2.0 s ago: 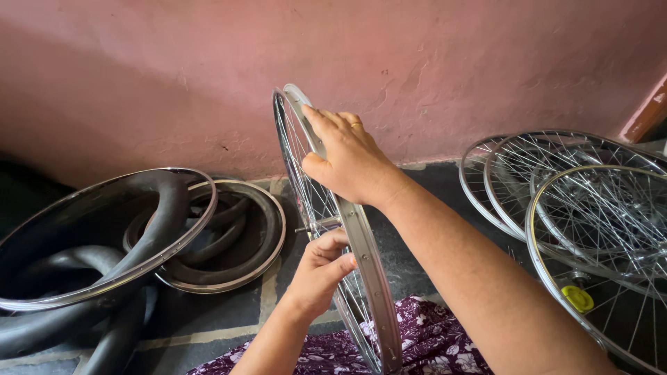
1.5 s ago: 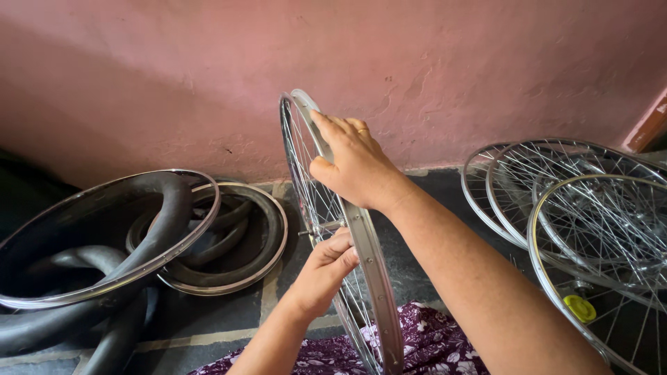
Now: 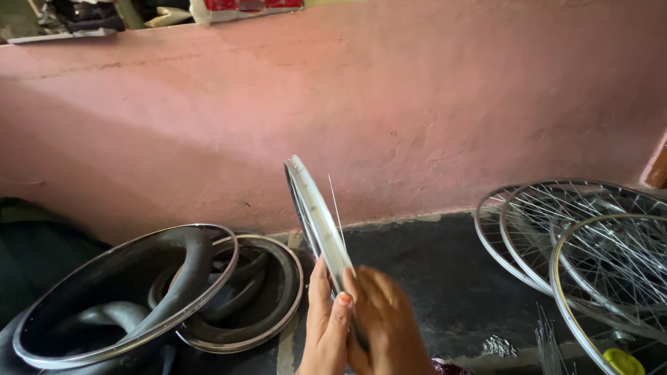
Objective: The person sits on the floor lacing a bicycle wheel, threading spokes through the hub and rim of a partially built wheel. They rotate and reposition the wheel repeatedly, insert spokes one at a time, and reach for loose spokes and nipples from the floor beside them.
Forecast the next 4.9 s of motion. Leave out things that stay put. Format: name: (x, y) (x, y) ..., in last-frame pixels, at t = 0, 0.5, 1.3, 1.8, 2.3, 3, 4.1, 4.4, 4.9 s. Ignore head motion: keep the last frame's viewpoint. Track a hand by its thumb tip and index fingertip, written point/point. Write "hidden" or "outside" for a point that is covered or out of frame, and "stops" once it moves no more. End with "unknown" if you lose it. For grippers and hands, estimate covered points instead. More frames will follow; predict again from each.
partially laced silver bicycle wheel: (331, 266) (338, 274) (335, 257) (331, 258) (317, 278) (300, 262) (308, 254) (306, 252) (313, 244)
left hand: (344, 296)/(331, 258) (371, 326)/(356, 299) (391, 307)/(374, 284) (389, 308)/(372, 285) (315, 338)/(308, 308) (235, 300)/(228, 272) (263, 201)/(247, 189) (274, 191)/(257, 182) (289, 179)/(272, 172)
right hand: (346, 320)/(351, 272) (349, 333)/(354, 320) (323, 237)/(327, 177) (316, 236)/(319, 177) (387, 288)/(391, 260) (356, 338)/(346, 324) (339, 294)/(346, 289) (336, 277)/(344, 276) (339, 271)/(348, 269)

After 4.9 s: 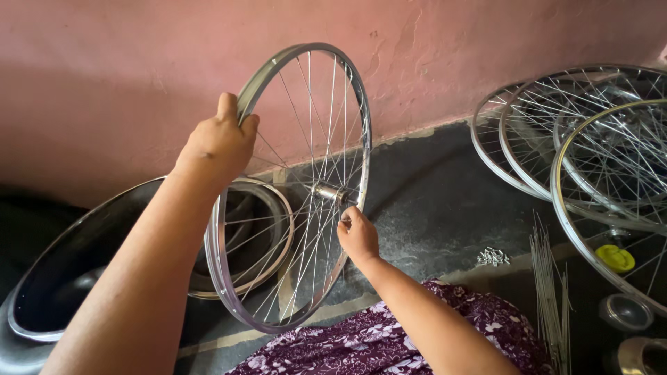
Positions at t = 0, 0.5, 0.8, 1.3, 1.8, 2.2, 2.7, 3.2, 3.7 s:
partially laced silver bicycle wheel: (297, 190) (300, 179) (300, 180) (301, 178) (301, 179) (303, 184) (298, 193) (284, 208) (293, 213)
left hand: (252, 118)/(231, 111) (261, 101)/(240, 96) (262, 102)/(242, 97) (267, 98)/(246, 95) (266, 95)/(255, 97) (270, 105)/(264, 100) (250, 140)/(244, 133) (236, 218)/(223, 204) (262, 233)/(275, 215)
right hand: (331, 212)/(340, 208) (306, 222)/(306, 225) (365, 114)/(353, 121) (340, 222)/(328, 200) (307, 178)/(295, 166) (298, 185)/(279, 168) (298, 182)/(305, 180) (287, 192)/(279, 195) (289, 225)/(283, 224)

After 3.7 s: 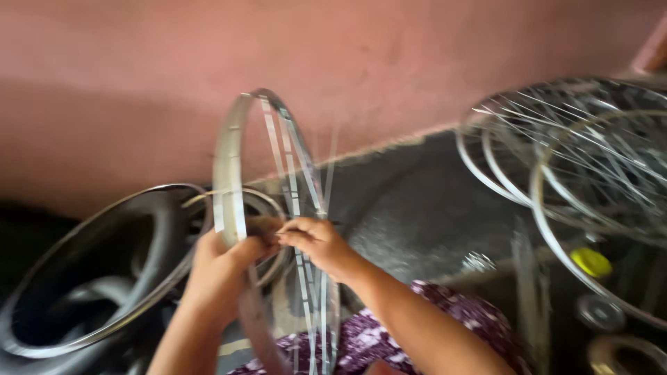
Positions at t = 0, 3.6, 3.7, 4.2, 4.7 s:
partially laced silver bicycle wheel: (287, 229) (315, 187) (318, 188) (287, 190) (306, 190)
left hand: (257, 249)/(269, 230) (342, 265)/(343, 241) (345, 266)/(345, 241) (307, 277)/(304, 249) (357, 260)/(365, 234)
right hand: (283, 238)/(277, 237) (368, 192)/(371, 185) (375, 222)/(382, 221) (378, 269)/(377, 258) (358, 329)/(357, 319)

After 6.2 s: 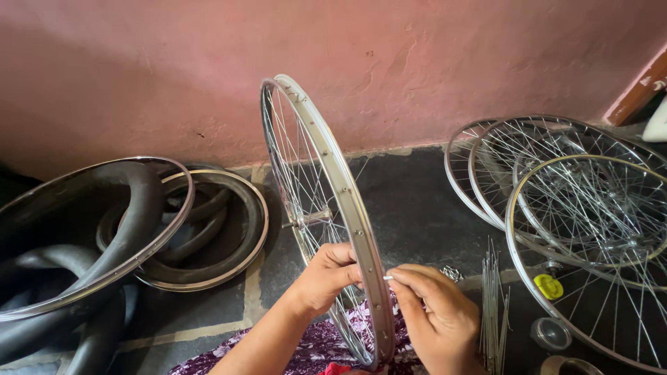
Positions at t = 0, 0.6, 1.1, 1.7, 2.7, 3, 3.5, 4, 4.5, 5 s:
partially laced silver bicycle wheel: (324, 217) (323, 215) (321, 214) (319, 212) (318, 212) (314, 212) (312, 208) (255, 215) (261, 217) (277, 222)
left hand: (365, 271)/(374, 270) (368, 267)/(376, 263) (369, 267)/(379, 258) (368, 263)/(380, 258) (360, 263)/(373, 266) (355, 268)/(367, 266) (329, 251)/(350, 232) (212, 293)/(205, 249) (220, 296)/(218, 256) (240, 299)/(240, 268)
right hand: (398, 283)/(400, 273) (378, 271)/(384, 263) (372, 277)/(378, 261) (355, 269)/(363, 229) (358, 319)/(399, 265) (355, 320)/(393, 267) (344, 315)/(378, 263) (337, 237)/(352, 219) (311, 209)/(302, 201) (285, 243)/(273, 227)

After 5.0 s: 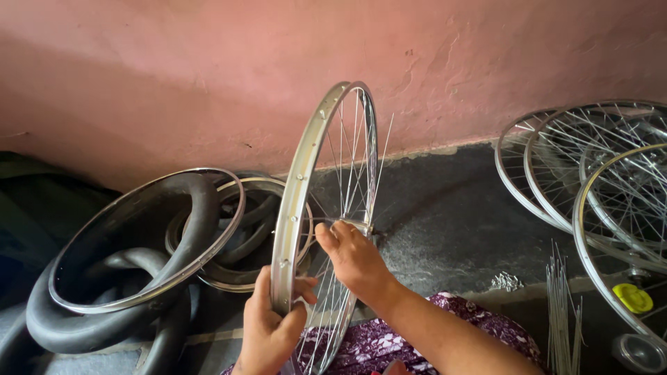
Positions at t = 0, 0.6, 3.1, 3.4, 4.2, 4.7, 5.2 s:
partially laced silver bicycle wheel: (328, 227) (330, 228) (338, 198) (321, 204) (288, 213) (276, 212) (293, 212)
left hand: (296, 304)/(295, 273) (302, 325)/(299, 294) unknown
right hand: (336, 248)/(324, 232) (345, 227)/(338, 226) (335, 174)/(346, 122) (394, 210)/(406, 171) (510, 297)/(515, 283) (515, 280)/(516, 276) (508, 287)/(506, 284)

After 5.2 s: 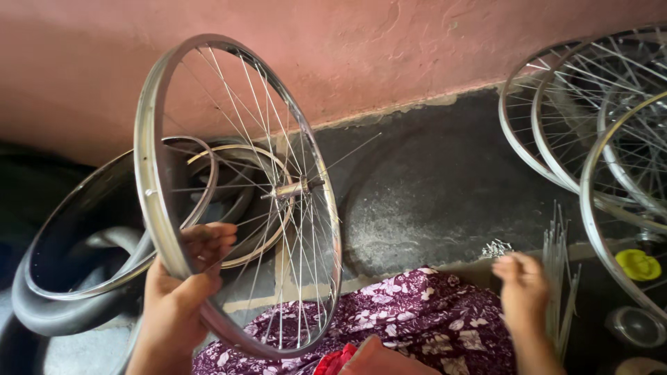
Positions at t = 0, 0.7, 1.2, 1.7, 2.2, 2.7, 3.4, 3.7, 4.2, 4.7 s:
partially laced silver bicycle wheel: (248, 196) (318, 206) (319, 207) (319, 210) (306, 215) (307, 210) (295, 218) (294, 218) (287, 223) (288, 221)
left hand: (214, 278)/(215, 229) (345, 321)/(370, 290) (367, 263)/(377, 266) (350, 278)/(360, 279) (357, 275)/(363, 277) (349, 272)/(364, 268) (347, 270)/(355, 264) (346, 268)/(357, 261) (332, 271)/(348, 265) (340, 270)/(353, 265)
right hand: (502, 255)/(500, 251) outside outside outside (388, 300)/(383, 293) (378, 299)/(374, 290) (350, 297)/(338, 283) (341, 301)/(330, 286) (334, 304)/(319, 293) (343, 303)/(331, 292)

